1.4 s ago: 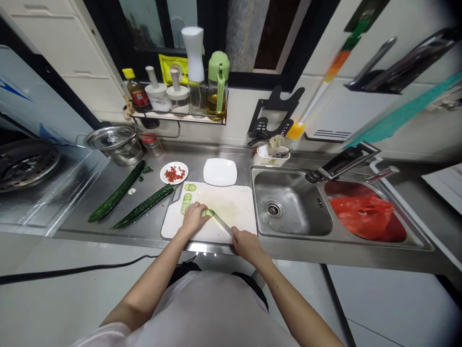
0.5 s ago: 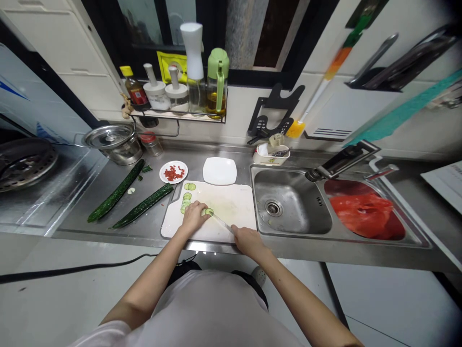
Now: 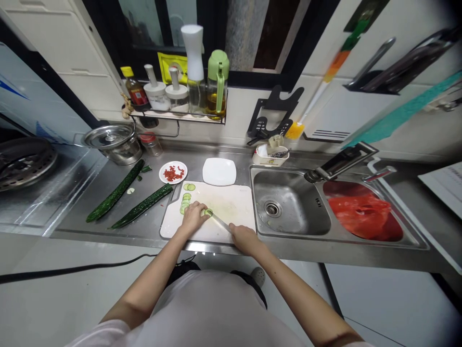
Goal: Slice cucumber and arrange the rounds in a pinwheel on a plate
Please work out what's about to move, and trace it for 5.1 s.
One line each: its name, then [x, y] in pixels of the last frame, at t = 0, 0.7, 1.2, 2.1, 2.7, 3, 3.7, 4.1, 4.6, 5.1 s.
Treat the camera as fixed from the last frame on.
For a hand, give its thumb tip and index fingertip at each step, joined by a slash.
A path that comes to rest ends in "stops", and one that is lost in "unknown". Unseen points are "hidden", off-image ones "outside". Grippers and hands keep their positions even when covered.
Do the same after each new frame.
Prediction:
kitchen knife with black handle: [224, 225] [225, 227] [225, 227] [233, 228] [236, 221] [237, 218] [237, 218] [236, 218] [236, 218] [228, 224]
cucumber round: [207, 212] [209, 213] [211, 214] [211, 214] [193, 214] [184, 214] stops
cucumber round: [191, 187] [191, 187] [191, 187] [191, 187] [191, 187] [191, 187] [191, 187] [193, 186] [208, 199] [211, 207]
left hand: [208, 215]/[207, 210] [208, 214]/[205, 209] [204, 213]/[207, 211] [207, 212]/[207, 211] [192, 212]/[190, 213] [181, 211]/[180, 211] [188, 195]/[186, 190] [192, 188]/[190, 183] [203, 198]/[204, 197] [205, 203]/[208, 203]
right hand: [236, 233]/[232, 232] [237, 236]/[233, 233] [236, 236]/[232, 234] [243, 237]/[240, 236] [243, 230]/[243, 231] [243, 228]/[243, 228] [244, 228]/[243, 227] [244, 229]/[242, 227] [244, 229]/[242, 227] [236, 233]/[234, 231]

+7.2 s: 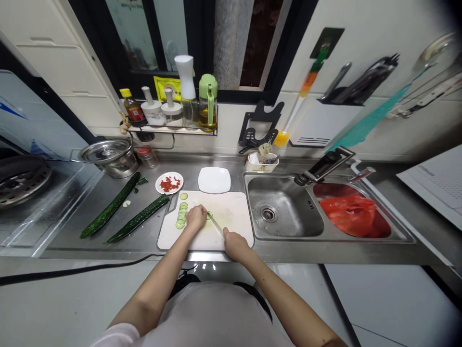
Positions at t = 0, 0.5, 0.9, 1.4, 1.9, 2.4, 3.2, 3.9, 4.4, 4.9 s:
kitchen knife with black handle: [220, 228] [221, 231] [220, 229] [222, 227] [223, 230] [229, 231] [230, 228] stops
cucumber round: [209, 215] [209, 215] [209, 216] [209, 216] [208, 216] [209, 217] [184, 227] [179, 227] stops
left hand: [204, 214]/[205, 212] [203, 213]/[205, 212] [203, 213]/[206, 212] [202, 213]/[206, 213] [203, 214]/[207, 212] [205, 215]/[206, 212] [181, 226]/[180, 225] [180, 206]/[178, 200] [185, 197]/[182, 194] [186, 196]/[187, 192]
right hand: [230, 241]/[225, 236] [231, 242]/[226, 238] [230, 241]/[225, 236] [235, 239]/[228, 234] [235, 241]/[230, 238] [237, 240]/[236, 240] stops

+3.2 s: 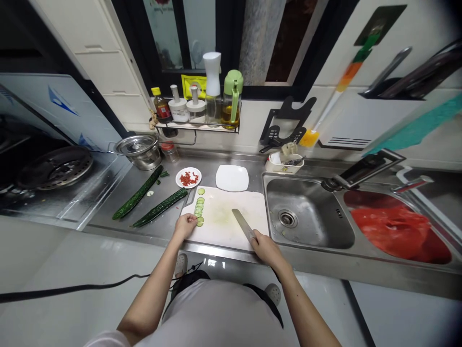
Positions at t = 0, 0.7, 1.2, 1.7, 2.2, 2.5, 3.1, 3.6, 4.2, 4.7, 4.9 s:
kitchen knife with black handle: [246, 228] [246, 228] [245, 227] [245, 227] [245, 228] [238, 232] [235, 232] stops
cucumber round: [201, 191] [201, 191] [202, 191] [203, 192] [224, 211] [222, 214] stops
left hand: [197, 220]/[196, 220] [198, 201]/[196, 196] [202, 193]/[200, 190] [203, 192]/[204, 188] [222, 210]/[222, 206] [216, 212]/[218, 211] stops
right hand: [253, 238]/[253, 238] [252, 238]/[251, 238] [253, 238]/[251, 238] [253, 239]/[251, 239] [253, 239]/[251, 239] [246, 242]/[245, 242] [243, 244]/[240, 242] [241, 242]/[238, 238] stops

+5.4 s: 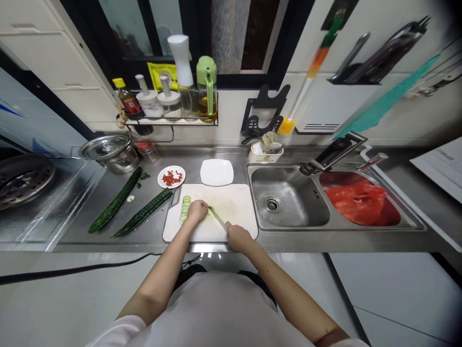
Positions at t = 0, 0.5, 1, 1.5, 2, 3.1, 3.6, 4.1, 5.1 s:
kitchen knife with black handle: [222, 223] [223, 223] [226, 223] [230, 222] [226, 223] [230, 219] [248, 216] [248, 210] [248, 210]
cucumber round: [209, 210] [210, 211] [210, 211] [212, 211] [201, 221] [184, 225] stops
left hand: [204, 210]/[207, 207] [205, 211]/[207, 208] [204, 211]/[207, 207] [208, 210]/[208, 208] [196, 222]/[197, 220] [179, 225]/[179, 223] [180, 225]/[180, 226] [183, 220]/[184, 221] [205, 185]/[200, 180]
right hand: [231, 233]/[227, 230] [232, 234]/[228, 231] [235, 230]/[233, 230] [236, 230]/[235, 230] [235, 231]/[233, 231] [236, 227]/[235, 226] [247, 209]/[246, 212] [249, 209]/[253, 203] [249, 202]/[253, 200]

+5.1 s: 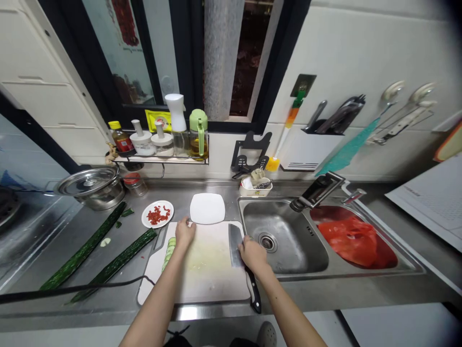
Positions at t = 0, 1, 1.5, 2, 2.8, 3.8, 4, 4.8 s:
white square plate: [207, 208] [206, 208] [205, 216] [205, 247] [204, 255] [204, 259] stops
cucumber round: [166, 272] [166, 272] [166, 272] [166, 272] [166, 272] [166, 274] [167, 274] [201, 246]
left hand: [193, 223]/[188, 216] [190, 219]/[191, 215] [188, 229]/[187, 225] [183, 264]/[182, 259] [180, 274]/[180, 267] [163, 275]/[160, 275] [164, 274]/[161, 276] [199, 241]/[198, 234]
right hand: [240, 244]/[244, 241] [223, 211]/[224, 208] [224, 218]/[224, 214] [227, 250]/[228, 242] [226, 261]/[229, 251] [236, 261]/[236, 252] [233, 259]/[233, 251] [204, 242]/[202, 240]

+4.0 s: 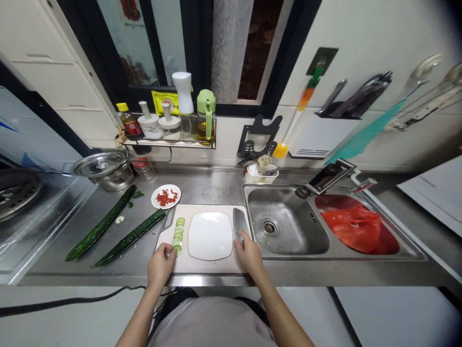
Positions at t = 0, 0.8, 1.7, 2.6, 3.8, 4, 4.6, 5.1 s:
cucumber round: [177, 250] [209, 227] [208, 219] stops
left hand: [174, 249]/[171, 250] [207, 220]/[205, 215] [211, 219]/[208, 224] [212, 221]/[210, 223] [208, 221]/[207, 222] [208, 220]/[205, 219] stops
right hand: [238, 239]/[238, 233] [212, 221]/[209, 220] stops

